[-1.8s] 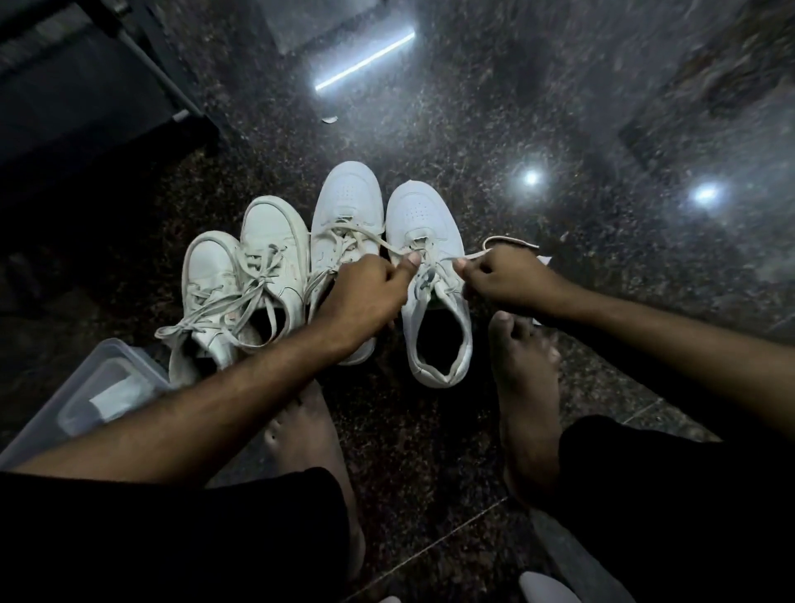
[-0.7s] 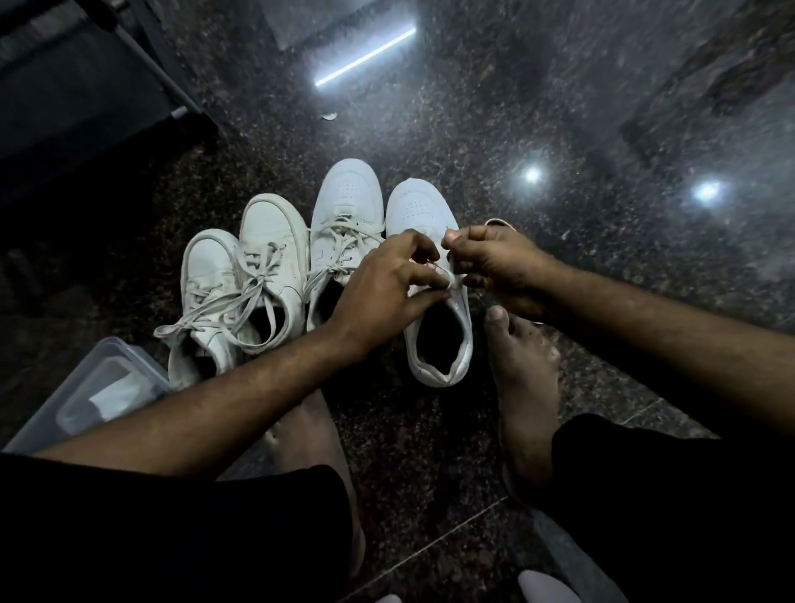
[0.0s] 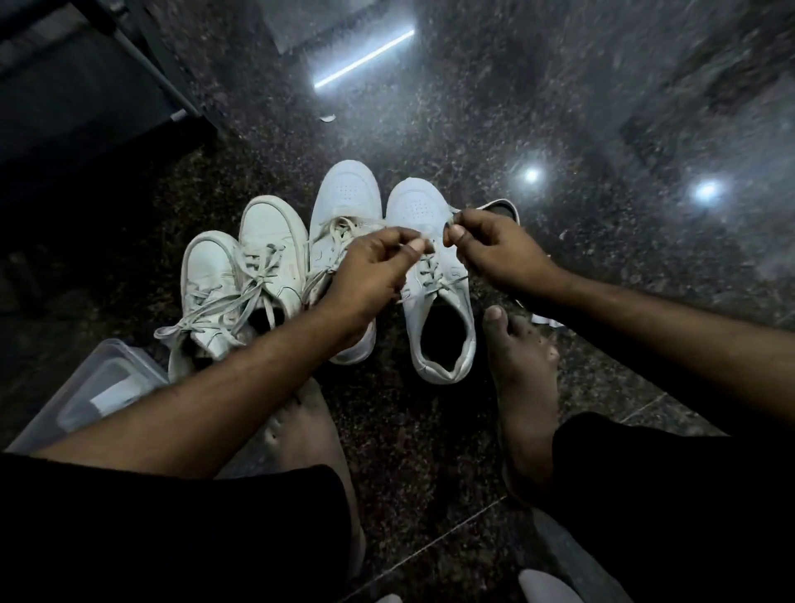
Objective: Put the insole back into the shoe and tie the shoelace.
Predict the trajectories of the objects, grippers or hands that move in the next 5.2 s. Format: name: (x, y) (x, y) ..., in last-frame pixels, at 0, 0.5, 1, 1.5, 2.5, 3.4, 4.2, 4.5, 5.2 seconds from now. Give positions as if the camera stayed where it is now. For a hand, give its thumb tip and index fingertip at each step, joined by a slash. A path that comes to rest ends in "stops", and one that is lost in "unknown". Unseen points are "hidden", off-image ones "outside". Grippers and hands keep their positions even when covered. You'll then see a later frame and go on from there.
left hand: (416, 243)/(424, 249) (449, 275)/(438, 292) (412, 263)/(411, 272) (441, 278)/(431, 251) (405, 264)/(398, 279) (403, 310)/(379, 315) (417, 291)/(423, 292) (424, 312)/(430, 297) (424, 297)/(426, 292)
right hand: (453, 229)/(450, 246) (416, 219)/(412, 230) (422, 283)/(420, 259) (435, 267)/(434, 275) (496, 259)/(498, 255) (493, 243)/(487, 248) (444, 261)/(436, 258) (452, 234)/(454, 218) (440, 287)/(437, 280)

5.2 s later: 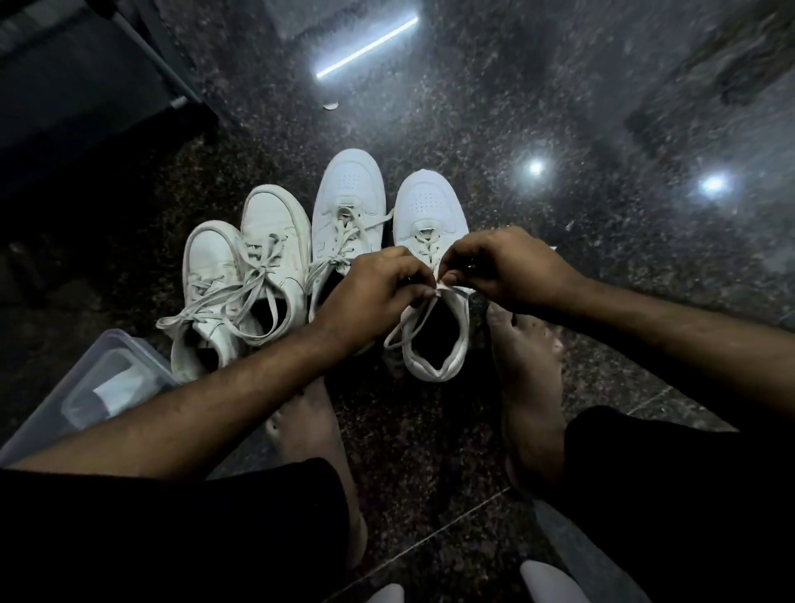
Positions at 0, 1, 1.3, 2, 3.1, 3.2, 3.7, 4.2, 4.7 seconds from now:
left hand: (428, 288)/(430, 283) (434, 288)/(429, 292) (432, 306)/(426, 277) (364, 229)/(361, 217) (421, 291)/(416, 294) (418, 295)/(414, 295) (427, 297)/(413, 290) (419, 290)/(404, 290) (420, 288)/(415, 256)
right hand: (445, 278)/(441, 271) (430, 297)/(440, 285) (429, 291)/(440, 287) (447, 296)/(467, 291) (487, 271)/(502, 276) (492, 268)/(503, 271) (461, 279)/(461, 268) (466, 279)/(466, 273) (452, 321)/(457, 256)

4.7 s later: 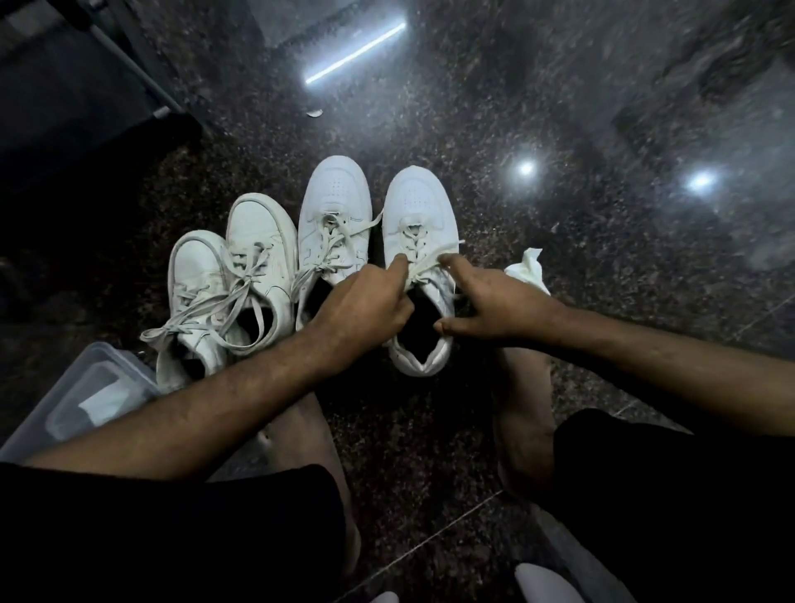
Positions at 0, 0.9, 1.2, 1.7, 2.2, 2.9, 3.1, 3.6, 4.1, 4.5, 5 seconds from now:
white sneaker: (420, 267) (423, 249) stops
crumpled white wipe: (529, 272) (528, 281) (467, 232) (282, 256) (135, 290) (75, 464) (112, 456) (116, 477) (111, 460) (108, 446) hidden
left hand: (406, 294)/(401, 262) (458, 261)/(443, 237) (458, 245)/(444, 207) (276, 259)/(285, 216) (88, 293)/(125, 269) (108, 504)/(117, 464) (143, 494)/(150, 464) (84, 473)/(117, 458) (161, 371)/(163, 344) (212, 389)/(192, 361) (178, 356)/(174, 356)
right hand: (439, 326)/(443, 260) (529, 273)/(535, 270) (480, 228)/(483, 221) (276, 241)/(298, 214) (163, 231)/(152, 224) (125, 484)/(112, 467) (158, 466)/(164, 457) (160, 449)/(151, 445) (188, 372)/(185, 352) (265, 368)/(260, 351) (234, 358)/(241, 358)

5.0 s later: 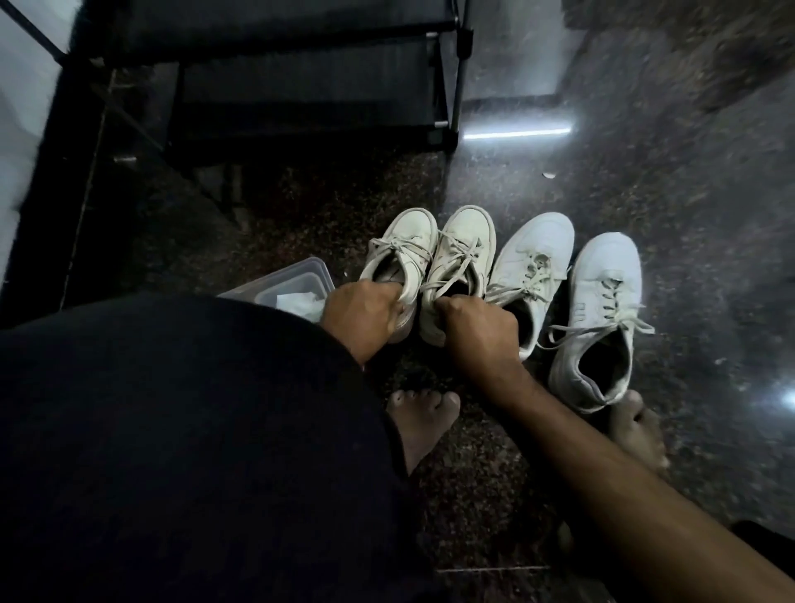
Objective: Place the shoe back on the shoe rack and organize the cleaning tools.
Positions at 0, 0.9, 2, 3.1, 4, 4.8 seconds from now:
white sneaker: (599, 320) (599, 320) (599, 320) (599, 320) (599, 320) (608, 289)
white sneaker: (528, 283) (528, 283) (528, 283) (528, 283) (528, 283) (541, 268)
cream sneaker: (397, 267) outside outside outside hidden hidden
cream sneaker: (458, 270) outside outside outside hidden hidden

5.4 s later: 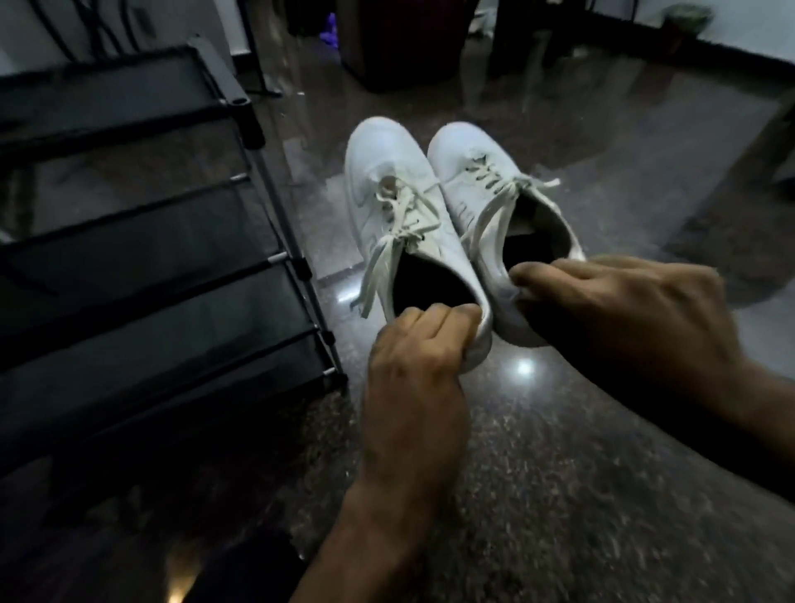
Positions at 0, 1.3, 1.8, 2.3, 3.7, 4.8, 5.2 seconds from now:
white sneaker: (503, 224) outside outside outside outside stops
white sneaker: (410, 239) outside outside outside (37, 37) stops
left hand: (468, 333)/(479, 319) outside outside outside outside outside unknown
right hand: (527, 278)/(539, 289) outside outside outside outside outside unknown

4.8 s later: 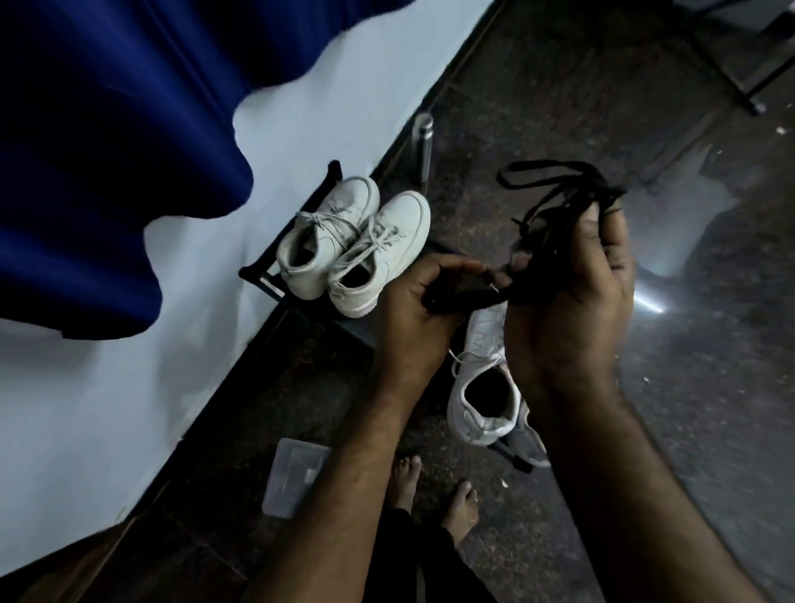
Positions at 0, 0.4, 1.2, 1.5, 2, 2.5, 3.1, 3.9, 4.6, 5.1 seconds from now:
black shoelaces: (553, 230) (568, 224) (415, 122) outside (474, 19) (370, 243) (381, 109) hidden hidden hidden
left hand: (474, 304)/(470, 280) (456, 313)/(451, 290) outside unknown
right hand: (569, 210)/(560, 203) (631, 178)/(626, 180) (283, 188)/(282, 237) unknown

